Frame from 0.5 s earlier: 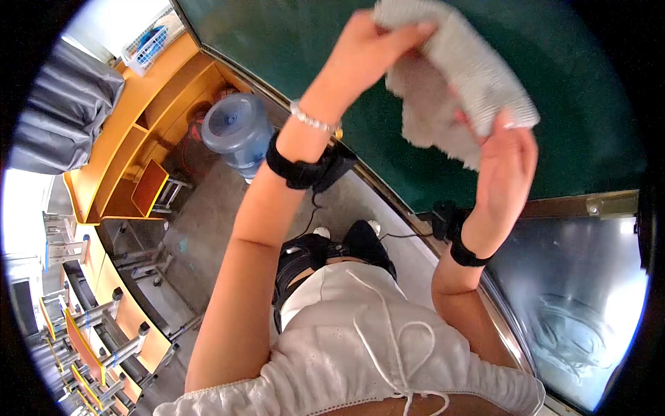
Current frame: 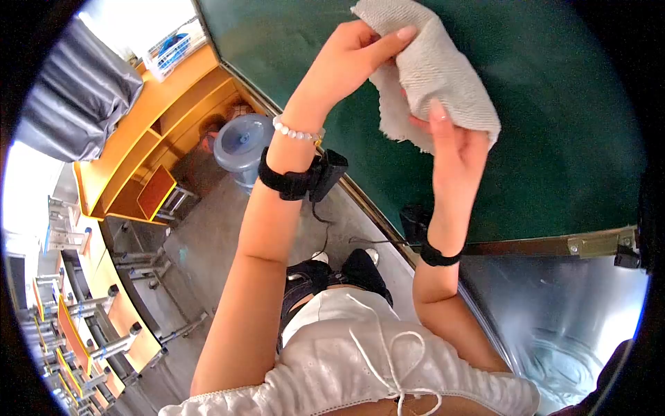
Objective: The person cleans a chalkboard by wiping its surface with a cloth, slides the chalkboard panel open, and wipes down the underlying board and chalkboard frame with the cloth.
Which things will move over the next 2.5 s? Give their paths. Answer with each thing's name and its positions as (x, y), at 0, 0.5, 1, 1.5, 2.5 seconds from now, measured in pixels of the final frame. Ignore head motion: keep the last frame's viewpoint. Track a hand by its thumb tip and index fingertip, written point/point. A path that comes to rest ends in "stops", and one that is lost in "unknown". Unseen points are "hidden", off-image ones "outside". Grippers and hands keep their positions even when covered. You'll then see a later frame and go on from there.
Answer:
light gray cloth: (434, 75) (374, 111) (363, 160) (508, 178) (393, 174)
left hand: (412, 38)/(411, 44) (355, 82)/(357, 93) (343, 131)/(335, 144) (488, 140)/(482, 128) (370, 168)/(367, 164)
right hand: (431, 107)/(438, 83) (367, 139)/(371, 128) (359, 181)/(364, 176) (492, 223)/(503, 209) (381, 184)/(387, 181)

